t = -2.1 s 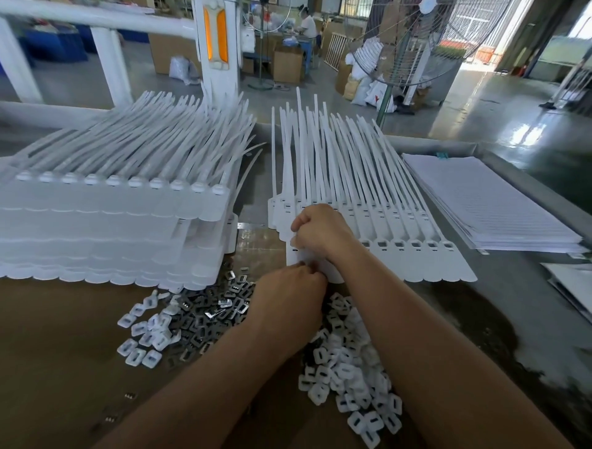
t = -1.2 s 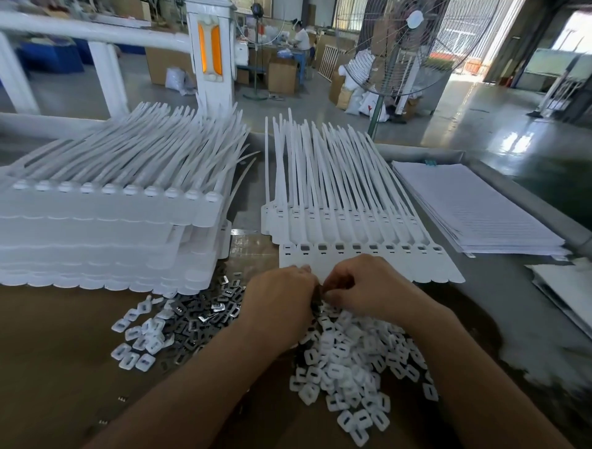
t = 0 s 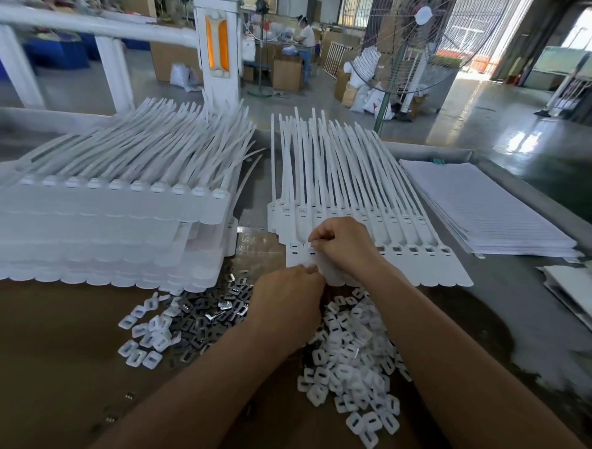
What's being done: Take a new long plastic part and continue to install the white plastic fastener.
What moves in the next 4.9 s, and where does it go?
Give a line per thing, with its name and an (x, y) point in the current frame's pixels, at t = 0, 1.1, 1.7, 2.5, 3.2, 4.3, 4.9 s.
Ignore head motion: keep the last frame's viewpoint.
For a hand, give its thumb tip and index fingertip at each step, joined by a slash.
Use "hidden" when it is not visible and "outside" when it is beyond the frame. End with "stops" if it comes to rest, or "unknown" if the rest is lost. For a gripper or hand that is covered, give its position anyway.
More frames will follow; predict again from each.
small white plastic fastener: hidden hidden (357, 287) (337, 233) (328, 246) stops
right hand: (312, 239)/(305, 239) (339, 266)/(331, 264) (352, 284)/(355, 286) (335, 233)/(333, 230) (332, 241)/(324, 241) (357, 274)/(355, 270) (362, 256)/(364, 261)

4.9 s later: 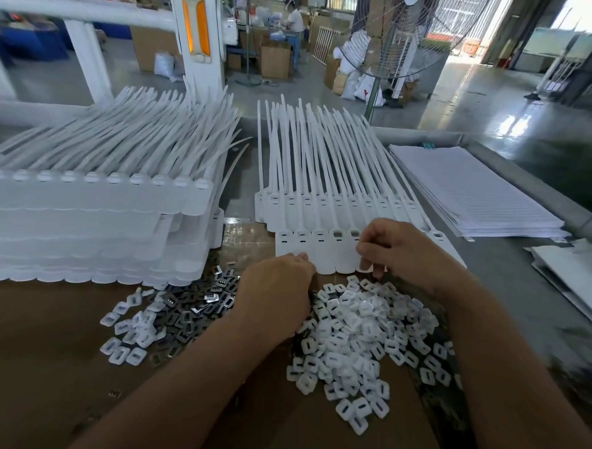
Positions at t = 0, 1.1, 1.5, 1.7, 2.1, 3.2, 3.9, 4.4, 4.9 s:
small white plastic fastener: (359, 245) (335, 236) (337, 239) (337, 240) (336, 238) (339, 239) (339, 239) hidden hidden
small white plastic fastener: hidden hidden hidden hidden hidden (335, 286) (358, 230) (354, 237) (353, 239)
right hand: (352, 245)/(354, 249) (338, 230)/(332, 233) (334, 234)/(335, 218) (332, 235)/(336, 223) (332, 234)/(334, 228) (329, 292)/(330, 286) (359, 222)/(354, 225) (348, 234)/(349, 229) (349, 231)/(353, 226)

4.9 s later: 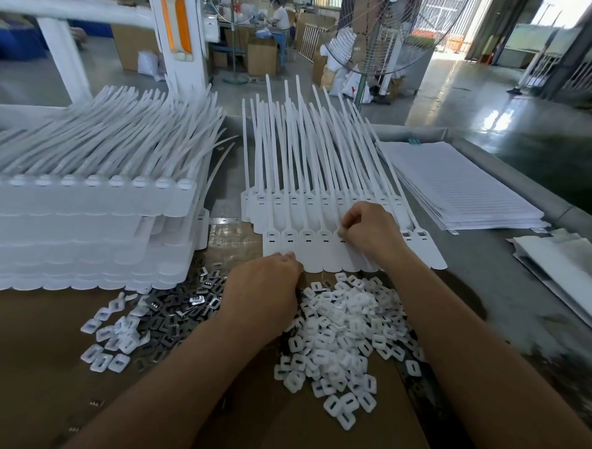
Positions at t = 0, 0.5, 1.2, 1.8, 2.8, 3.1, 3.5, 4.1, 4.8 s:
small white plastic fastener: hidden hidden hidden (364, 219) (359, 233) stops
right hand: (338, 228)/(341, 223) (326, 254)/(324, 251) (316, 256)/(315, 255) (367, 214)/(360, 214) (358, 230)/(356, 230) (358, 230)/(356, 224) (357, 231)/(357, 222) (365, 237)/(363, 233) (355, 290)/(353, 284)

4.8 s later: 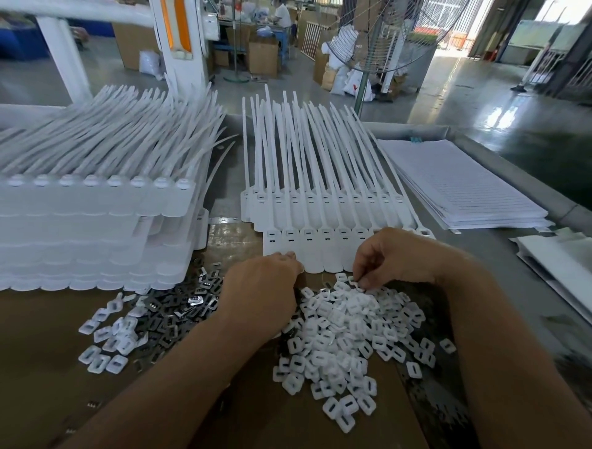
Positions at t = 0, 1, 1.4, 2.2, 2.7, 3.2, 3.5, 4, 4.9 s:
small white plastic fastener: (356, 283) (389, 212) (380, 228) (377, 233) (378, 231) (376, 232) (376, 232) hidden hidden
small white plastic fastener: hidden hidden hidden hidden hidden (368, 283) (366, 280) (365, 276) (401, 218)
right hand: (354, 288)/(352, 283) (393, 210)/(387, 206) (380, 222)/(377, 226) (371, 231)/(374, 223) (376, 223)/(378, 219) (368, 291)/(363, 279) (365, 290)/(362, 278) (361, 286)/(366, 275) (402, 213)/(394, 214)

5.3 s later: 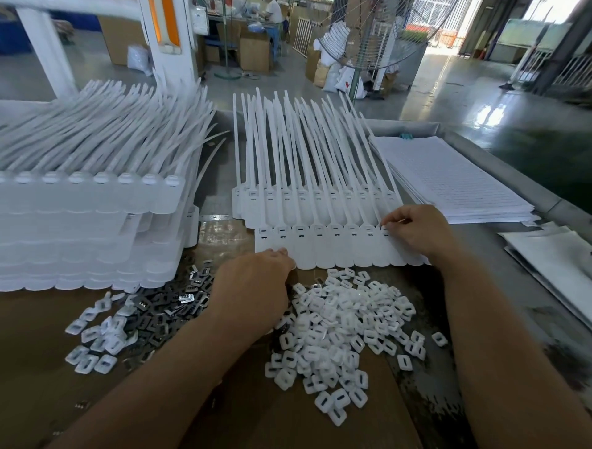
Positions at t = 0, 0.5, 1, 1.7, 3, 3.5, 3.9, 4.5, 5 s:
right hand: (384, 223)/(380, 225) (378, 227)/(376, 219) (379, 228)/(377, 221) (347, 271)/(343, 263) (403, 216)/(394, 214) (396, 231)/(393, 227) (395, 229)/(396, 223) (396, 228)/(395, 222) (403, 229)/(391, 222)

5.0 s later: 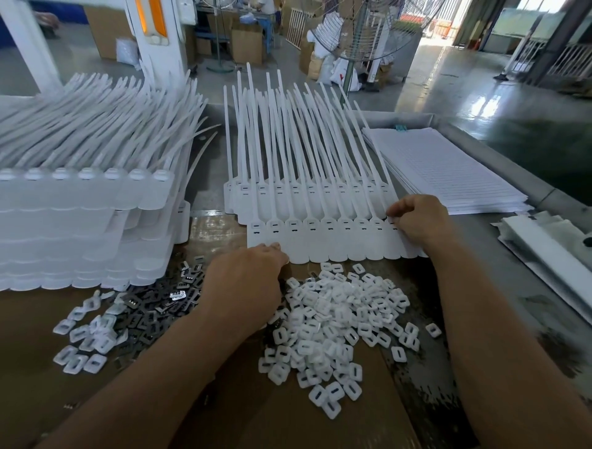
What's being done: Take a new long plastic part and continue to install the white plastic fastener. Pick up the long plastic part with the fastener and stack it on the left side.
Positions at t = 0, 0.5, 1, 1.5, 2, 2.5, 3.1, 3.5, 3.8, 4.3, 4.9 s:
small white plastic fastener: (358, 268) (358, 268) (355, 267) (388, 230) (417, 197) (413, 206) (410, 217) (409, 219) (410, 219) (410, 218) (419, 215)
left hand: (271, 257)/(291, 243) (268, 256)/(292, 240) (269, 253)/(293, 236) (266, 254)/(292, 237) (269, 256)/(296, 232) (268, 255)/(293, 237) (270, 256)/(294, 237) (269, 257)/(293, 237) (270, 254)/(293, 235) (266, 250)/(284, 229) (265, 231)/(267, 209)
right hand: (397, 220)/(385, 212) (364, 253)/(363, 250) (342, 269)/(356, 265) (383, 204)/(384, 211) (407, 203)/(414, 193) (410, 204)/(408, 203) (410, 214)/(405, 214) (406, 218)/(406, 210) (407, 216)/(409, 208) (411, 211)/(414, 208) (415, 241)/(411, 217)

